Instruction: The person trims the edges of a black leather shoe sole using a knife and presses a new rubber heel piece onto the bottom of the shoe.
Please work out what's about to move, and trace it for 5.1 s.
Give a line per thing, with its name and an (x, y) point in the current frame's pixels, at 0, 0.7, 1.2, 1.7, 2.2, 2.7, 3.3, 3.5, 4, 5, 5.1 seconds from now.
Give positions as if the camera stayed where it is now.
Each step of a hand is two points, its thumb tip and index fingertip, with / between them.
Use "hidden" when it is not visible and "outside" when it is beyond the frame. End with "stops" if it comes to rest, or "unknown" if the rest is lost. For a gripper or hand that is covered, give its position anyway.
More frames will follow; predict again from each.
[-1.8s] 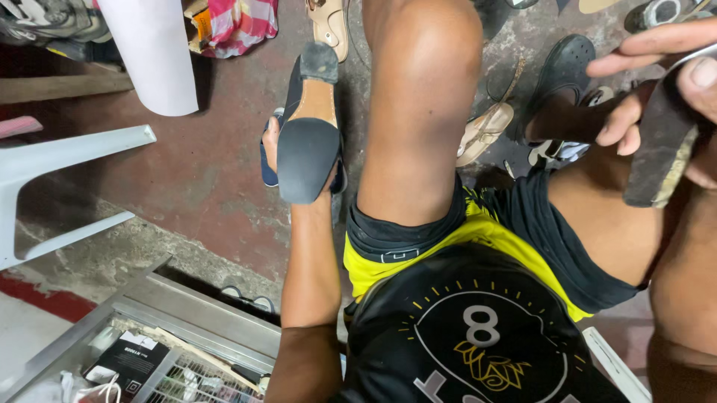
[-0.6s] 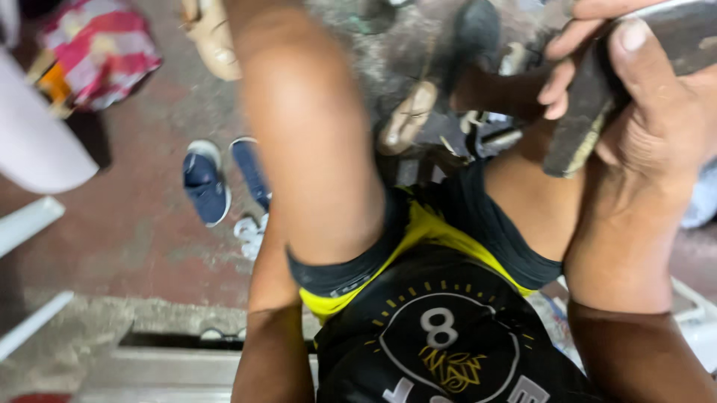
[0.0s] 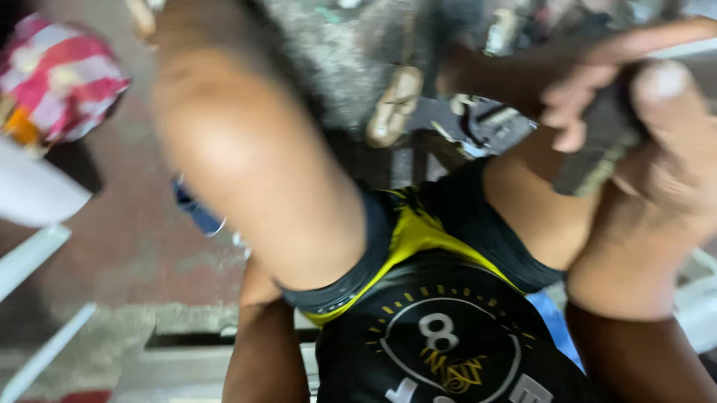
curved steel cobbler's knife: (633, 95) (613, 100) (686, 63) outside outside outside outside (714, 26) (683, 94) (533, 150) (518, 126)
black leather heeled shoe: hidden (312, 112) (324, 113) (336, 113) (336, 113) (336, 113) (336, 113) hidden hidden hidden hidden
left hand: (357, 73)/(355, 77) (299, 101)/(305, 95) (304, 119)/(317, 126) outside outside outside outside (417, 185)/(377, 136) (524, 297)/(487, 298) (441, 288)/(331, 113) (425, 275)/(333, 109)
right hand: (663, 90)/(618, 83) (627, 96)/(594, 87) (635, 56)/(591, 43) outside outside outside outside (683, 12)/outside (644, 151)/(611, 9) (538, 145)/(461, 119) (528, 120)/(473, 104)

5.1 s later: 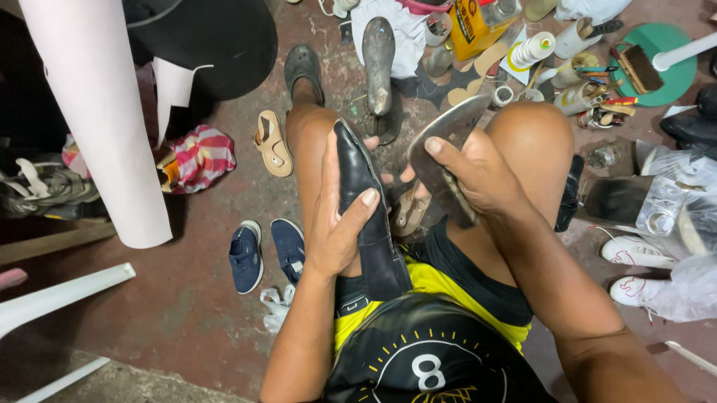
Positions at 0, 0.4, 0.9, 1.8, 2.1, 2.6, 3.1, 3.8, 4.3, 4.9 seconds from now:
curved steel cobbler's knife: (435, 151) (431, 145) (441, 149) (414, 156) (422, 153) (422, 158) (429, 148) (418, 150) stops
black leather heeled shoe: (367, 209) (347, 216) (336, 233) (330, 223) (345, 236) (350, 227) (360, 216) (371, 213) (367, 213) (358, 219)
left hand: (376, 196)/(342, 127) (374, 203)/(329, 139) (360, 212)/(332, 157) (364, 216)/(337, 152) (364, 223)/(359, 162) (371, 224)/(346, 157) (378, 218)/(345, 146) (369, 214)/(345, 144) (361, 211)/(341, 144) (358, 208)/(338, 144)
right hand: (433, 142)/(415, 145) (428, 144)/(412, 107) (451, 102)/(432, 108) (393, 156)/(403, 154) (379, 158)/(386, 139) (375, 157)/(383, 138) (387, 145)/(399, 126) (375, 149)/(381, 129) (373, 155)/(375, 136) (371, 165)/(375, 143)

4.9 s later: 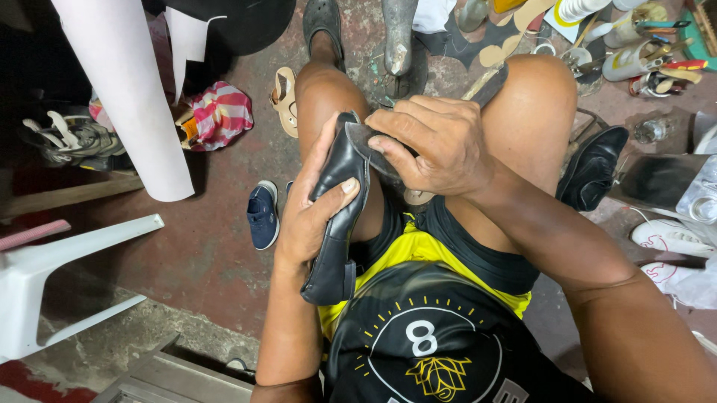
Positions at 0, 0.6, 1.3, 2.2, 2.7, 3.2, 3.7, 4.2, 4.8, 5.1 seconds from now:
left hand: (354, 188)/(338, 118) (363, 188)/(332, 114) (360, 182)/(338, 112) (354, 175)/(347, 109) (348, 173)/(344, 113) (348, 169)/(333, 104) (353, 177)/(320, 101) (363, 174)/(345, 105) (349, 165)/(346, 102) (346, 160)/(342, 105)
right hand: (370, 143)/(375, 119) (386, 136)/(383, 122) (379, 125)/(383, 114) (381, 133)/(383, 120) (380, 140)/(382, 128) (382, 142)/(384, 129) (386, 141)/(392, 131) (383, 118)/(386, 110) (383, 125)/(382, 117) (382, 134)/(382, 123)

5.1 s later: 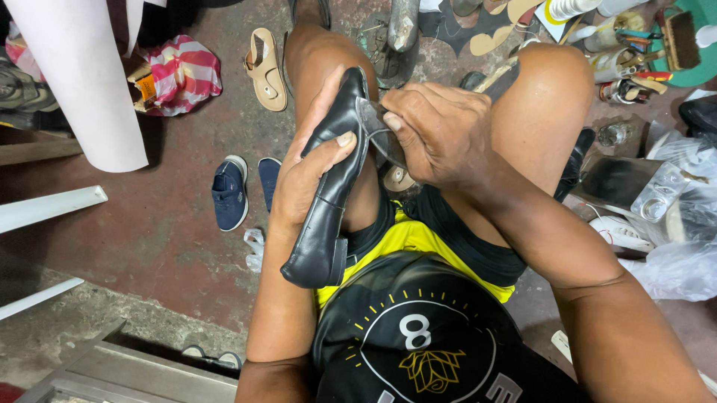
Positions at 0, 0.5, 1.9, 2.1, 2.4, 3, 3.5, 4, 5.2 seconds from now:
black leather heeled shoe: (332, 177) (330, 176) (336, 182) (331, 175) (330, 177) (346, 165) (346, 178) (345, 176) (334, 171)
left hand: (345, 139)/(343, 75) (345, 140)/(343, 78) (353, 146)/(339, 66) (346, 139)/(338, 65) (346, 136)/(340, 67) (364, 167)/(331, 62) (366, 176)/(327, 72) (357, 159)/(347, 74) (346, 149)/(353, 83)
right hand: (388, 113)/(390, 101) (387, 118)/(390, 106) (393, 115)/(396, 108) (395, 119)/(396, 109) (395, 124)/(396, 110) (404, 120)/(404, 113) (406, 116)/(406, 112) (401, 103)/(398, 94) (395, 118)/(394, 107)

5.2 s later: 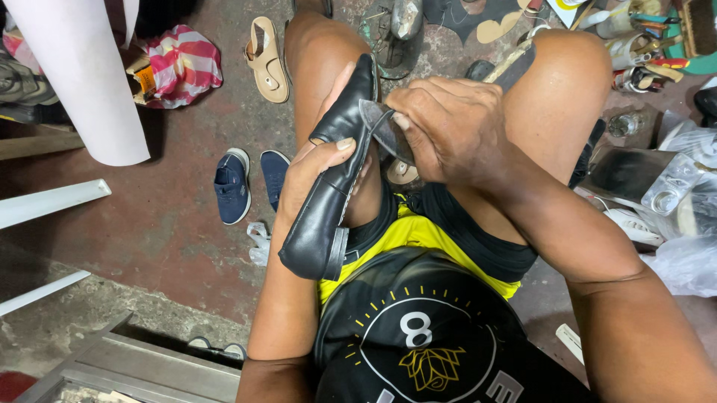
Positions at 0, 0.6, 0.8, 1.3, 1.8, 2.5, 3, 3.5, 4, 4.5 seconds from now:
curved steel cobbler's knife: (437, 114) (437, 118) (431, 116) (423, 116) (420, 119) (433, 118) stops
left hand: (345, 145)/(352, 75) (347, 144)/(353, 68) (348, 143)/(343, 59) (358, 154)/(345, 65) (352, 150)/(346, 68) (344, 142)/(342, 64) (342, 141)/(340, 63) (349, 156)/(335, 57) (355, 167)/(339, 70) (347, 150)/(332, 75)
right hand: (395, 112)/(393, 101) (400, 119)/(397, 105) (397, 110)/(397, 100) (402, 94)/(399, 91) (396, 105)/(397, 100) (397, 112)/(401, 107) (398, 119)/(404, 117) (400, 115)/(409, 113) (398, 111)/(400, 108) (392, 112)/(401, 110)

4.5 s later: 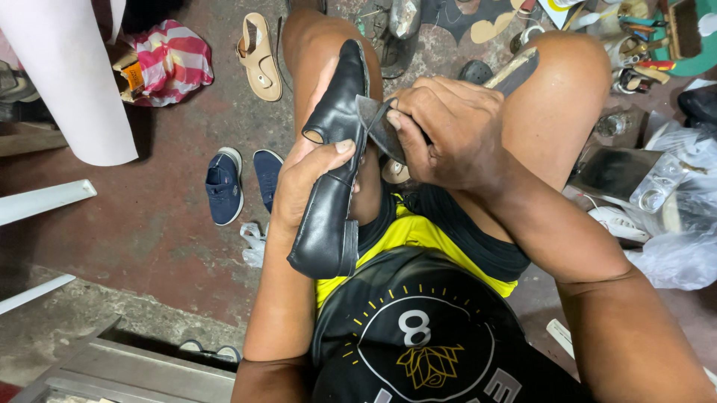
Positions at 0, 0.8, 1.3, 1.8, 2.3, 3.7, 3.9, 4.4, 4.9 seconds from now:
curved steel cobbler's knife: (437, 112) (448, 114) (446, 116) (445, 116) (452, 116) (462, 112) (462, 117) (430, 133) (443, 213)
black leather heeled shoe: (333, 160) (340, 156) (335, 155) (334, 153) (337, 152) (345, 156) (338, 153) (344, 154) (319, 151)
left hand: (348, 146)/(333, 71) (356, 142)/(333, 66) (349, 135)/(336, 73) (345, 130)/(360, 110) (348, 132)/(330, 68) (354, 149)/(330, 82) (349, 136)/(339, 90) (357, 151)/(314, 67) (325, 163)/(270, 71)
right hand: (394, 109)/(404, 107) (400, 108)/(410, 104) (396, 120)/(411, 119) (401, 120)/(408, 118) (399, 127)/(402, 114) (405, 129)/(406, 113) (403, 134)/(406, 118) (427, 111)/(427, 105) (443, 177)/(401, 190)

